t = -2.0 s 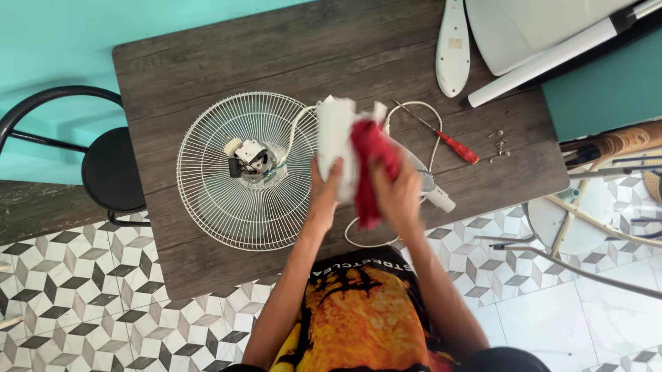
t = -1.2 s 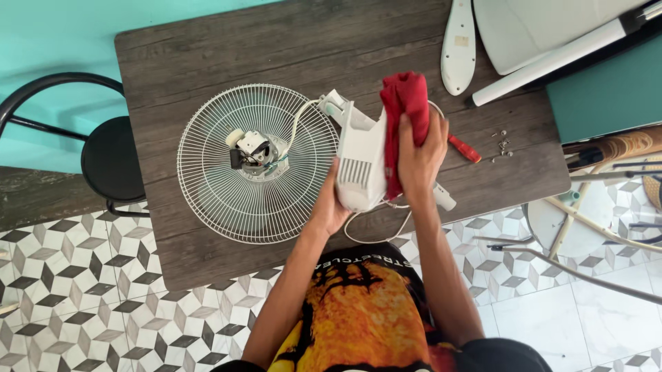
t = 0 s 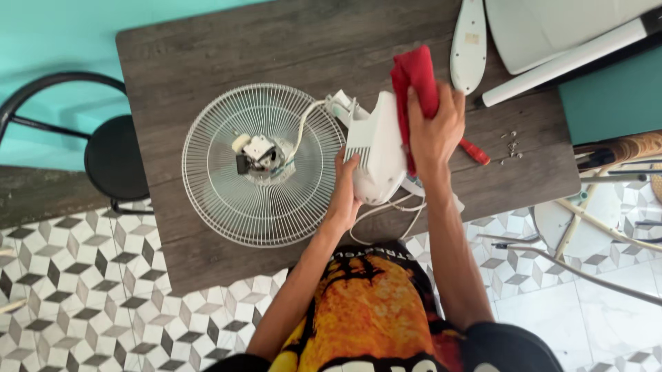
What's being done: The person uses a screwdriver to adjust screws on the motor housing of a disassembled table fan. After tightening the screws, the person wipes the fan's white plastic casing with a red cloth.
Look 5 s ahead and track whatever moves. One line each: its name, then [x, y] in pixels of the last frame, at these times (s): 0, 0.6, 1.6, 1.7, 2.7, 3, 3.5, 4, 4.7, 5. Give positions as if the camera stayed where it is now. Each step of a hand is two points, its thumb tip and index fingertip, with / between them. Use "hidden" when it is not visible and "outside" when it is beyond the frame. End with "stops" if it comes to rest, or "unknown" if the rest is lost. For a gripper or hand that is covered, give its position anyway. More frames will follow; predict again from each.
white plastic motor cover: [376, 150] [347, 135] [349, 183] [354, 191] [315, 172] [322, 192] [314, 191] [317, 190] [336, 152] [347, 176]
red cloth: [415, 93] [350, 154] [346, 165] [354, 136] [305, 222] [322, 135] [336, 168] [318, 209] [334, 211] [388, 125]
left hand: [354, 159]/[349, 148] [355, 181]/[353, 171] [338, 172]/[333, 153] [343, 172]/[339, 155] [296, 159]/[292, 143] [307, 174]/[305, 155] [289, 167]/[290, 151] [304, 174]/[297, 147] [333, 157]/[304, 118] [340, 164]/[317, 136]
right hand: [414, 97]/[431, 97] [353, 151]/[363, 141] [345, 168]/[358, 142] [352, 141]/[367, 113] [304, 235]/[315, 207] [322, 140]/[338, 119] [338, 162]/[352, 163] [314, 212]/[333, 203] [336, 219]/[353, 201] [389, 125]/[405, 118]

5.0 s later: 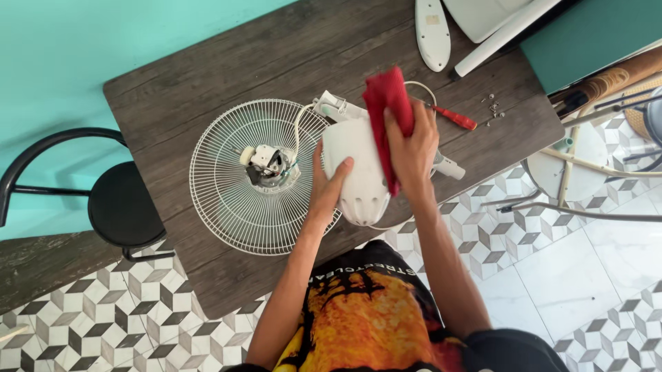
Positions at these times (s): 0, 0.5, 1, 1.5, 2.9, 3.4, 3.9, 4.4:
white plastic motor cover: [357, 172] [369, 173] [362, 151] [364, 154] [369, 134] [363, 130] [367, 146] [381, 160]
red cloth: [389, 114] [402, 119] [374, 195] [381, 187] [389, 183] [382, 168] [414, 124] [429, 124]
left hand: [350, 161]/[320, 141] [354, 165]/[334, 145] [351, 157]/[335, 145] [359, 156]/[349, 144] [360, 149]/[339, 134] [357, 144]/[345, 132] [361, 152]/[344, 139] [362, 154]/[365, 156]
right hand: [391, 113]/[403, 104] [403, 116]/[415, 113] [374, 193]/[390, 179] [379, 184]/[396, 172] [391, 183]/[403, 171] [384, 169]/[396, 168] [413, 123]/[425, 126] [430, 117]/[440, 119]

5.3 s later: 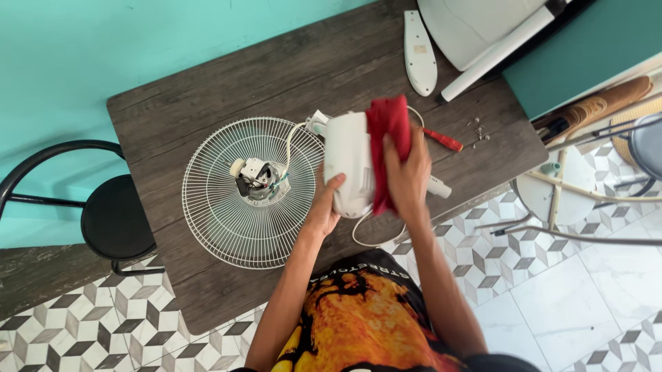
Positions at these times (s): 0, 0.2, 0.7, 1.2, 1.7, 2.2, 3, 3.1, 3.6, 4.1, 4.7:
white plastic motor cover: [350, 164] [344, 163] [342, 148] [342, 132] [368, 158] [371, 171] [369, 169] [373, 171] [369, 157] [362, 166] [362, 161]
red cloth: [388, 141] [369, 205] [380, 183] [371, 194] [441, 170] [395, 205] [367, 200] [370, 203] [364, 185] [370, 200] [358, 197]
left hand: [341, 176]/[328, 163] [336, 175]/[321, 161] [324, 163]/[342, 159] [330, 148]/[330, 140] [369, 202]/[337, 147] [361, 198]/[341, 144] [346, 152]/[353, 151] [346, 153]/[352, 153] [341, 144]/[363, 144] [332, 148]/[353, 151] [343, 138]/[332, 140]
right hand: [388, 138]/[401, 125] [373, 198]/[383, 184] [385, 172]/[394, 161] [378, 167]/[381, 158] [458, 159]/[460, 138] [378, 178]/[378, 162] [356, 177]/[358, 161] [355, 176]/[356, 160] [357, 157]/[363, 153] [350, 177]/[360, 175] [348, 170]/[355, 159]

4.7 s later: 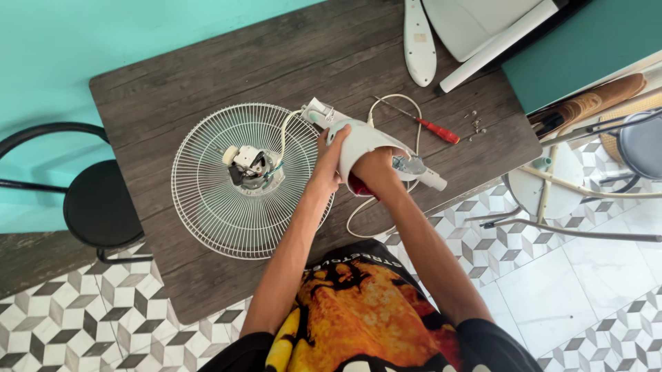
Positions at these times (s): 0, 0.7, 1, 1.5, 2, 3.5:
white plastic motor cover: [364, 151] [370, 157] [373, 154] [374, 160] [377, 155] [360, 166]
red cloth: [359, 187] [398, 178] [387, 172] [378, 189] [370, 189] [354, 202]
left hand: [346, 127]/[332, 128] [351, 126]/[337, 128] [351, 128]/[335, 130] [349, 133]/[357, 138] [353, 131]/[374, 138] [334, 139]/[343, 142]
right hand: [349, 159]/[356, 148] [360, 163]/[364, 153] [382, 179]/[391, 176] [372, 177]/[383, 174] [359, 150]/[360, 143] [340, 164]/[340, 161]

